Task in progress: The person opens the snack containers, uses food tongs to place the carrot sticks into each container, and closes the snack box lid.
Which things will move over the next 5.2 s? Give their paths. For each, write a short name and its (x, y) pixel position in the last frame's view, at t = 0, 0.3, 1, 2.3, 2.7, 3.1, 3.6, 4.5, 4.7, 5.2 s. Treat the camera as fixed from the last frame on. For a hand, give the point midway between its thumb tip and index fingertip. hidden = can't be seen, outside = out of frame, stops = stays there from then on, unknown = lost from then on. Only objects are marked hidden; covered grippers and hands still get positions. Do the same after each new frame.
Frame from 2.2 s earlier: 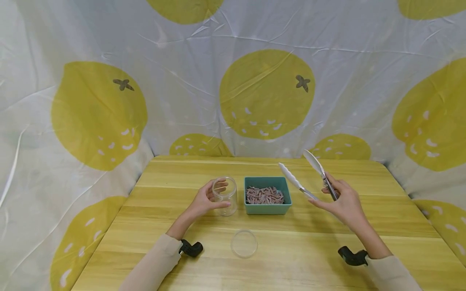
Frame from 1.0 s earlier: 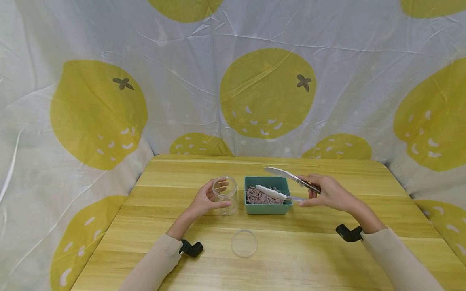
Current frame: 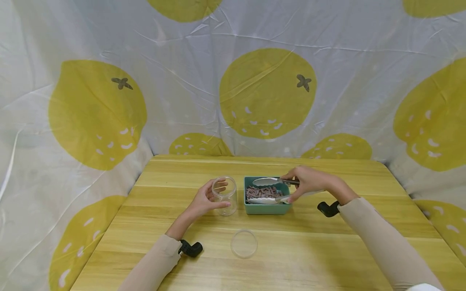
metal food tongs with white tips: (280, 191) (277, 192) (277, 192) (277, 194) (278, 192) (284, 190) (286, 186) (286, 189) (286, 188) (284, 180)
right hand: (279, 191) (276, 193) (277, 193) (277, 194) (279, 193) (284, 191) (288, 186) (287, 189) (287, 188) (288, 181)

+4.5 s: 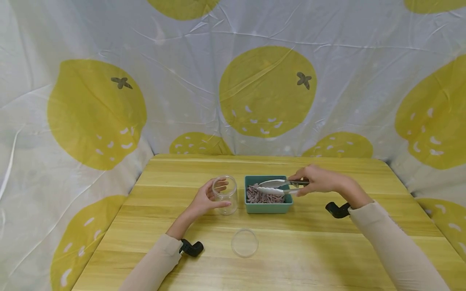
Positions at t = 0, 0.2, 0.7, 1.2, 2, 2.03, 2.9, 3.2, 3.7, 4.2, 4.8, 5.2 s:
metal food tongs with white tips: (287, 188) (286, 187) (285, 178) (278, 175) (258, 174) (257, 174) (248, 174) (244, 175) (242, 176) (243, 175) (245, 173) (251, 170)
small bunch of purple snack sticks: (257, 188) (257, 187) (254, 178) (245, 175) (226, 180) (225, 180) (221, 184) (219, 186) (220, 188) (220, 188) hidden hidden
right hand: (287, 188) (287, 187) (288, 180) (283, 176) (261, 175) (260, 175) (250, 175) (246, 176) (243, 178) (244, 176) (246, 175) (253, 171)

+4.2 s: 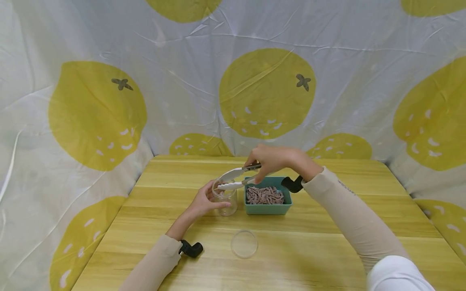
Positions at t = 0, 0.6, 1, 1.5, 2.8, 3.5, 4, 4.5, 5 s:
metal food tongs with white tips: (242, 176) (245, 174) (250, 171) (271, 172) (276, 189) stops
right hand: (244, 177) (246, 176) (252, 172) (273, 173) (277, 188) (277, 192) stops

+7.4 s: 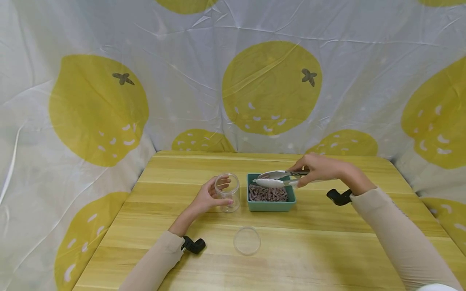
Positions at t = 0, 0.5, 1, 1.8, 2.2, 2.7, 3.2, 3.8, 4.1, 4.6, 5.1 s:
metal food tongs with white tips: (284, 179) (286, 172) (272, 163) (245, 169) (247, 172) (247, 175) (246, 176) (259, 169) (271, 170) (282, 181) (278, 187)
small bunch of purple snack sticks: (263, 178) (264, 170) (249, 162) (225, 170) (227, 173) (228, 177) (228, 194) (230, 207) stops
right hand: (287, 180) (288, 173) (275, 165) (248, 171) (248, 174) (248, 176) (248, 177) (260, 170) (272, 172) (281, 182) (279, 187)

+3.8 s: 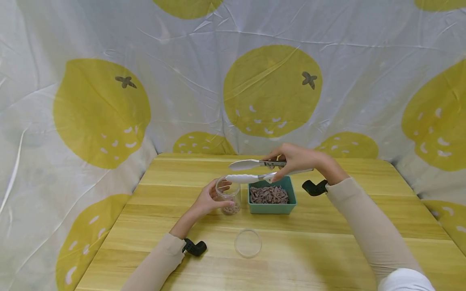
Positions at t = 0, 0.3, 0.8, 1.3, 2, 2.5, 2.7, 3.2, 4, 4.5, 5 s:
metal food tongs with white tips: (260, 171) (272, 172) (283, 183) (279, 189) (277, 192) (278, 192) (278, 192) (278, 189) (285, 184) (290, 177) (282, 169)
small bunch of purple snack sticks: hidden hidden hidden hidden hidden hidden hidden hidden (261, 184) (263, 175) (253, 167)
right hand: (261, 172) (273, 174) (282, 184) (280, 189) (277, 192) (277, 193) (277, 193) (278, 190) (286, 185) (292, 178) (285, 170)

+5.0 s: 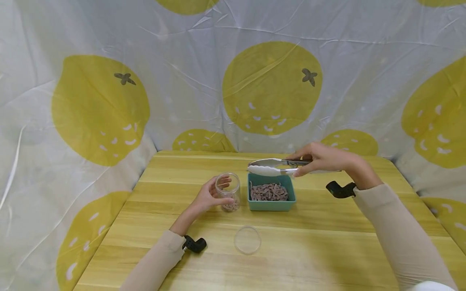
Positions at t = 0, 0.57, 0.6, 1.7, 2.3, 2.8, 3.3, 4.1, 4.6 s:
metal food tongs with white tips: (282, 167) (261, 170) (260, 170) (249, 175) (252, 174) (268, 169) (287, 180) (282, 185) (280, 188)
small bunch of purple snack sticks: (253, 165) (232, 170) (230, 170) (228, 182) hidden hidden hidden hidden hidden
right hand: (285, 168) (263, 171) (262, 171) (251, 177) (252, 175) (270, 170) (288, 179) (281, 183) (283, 192)

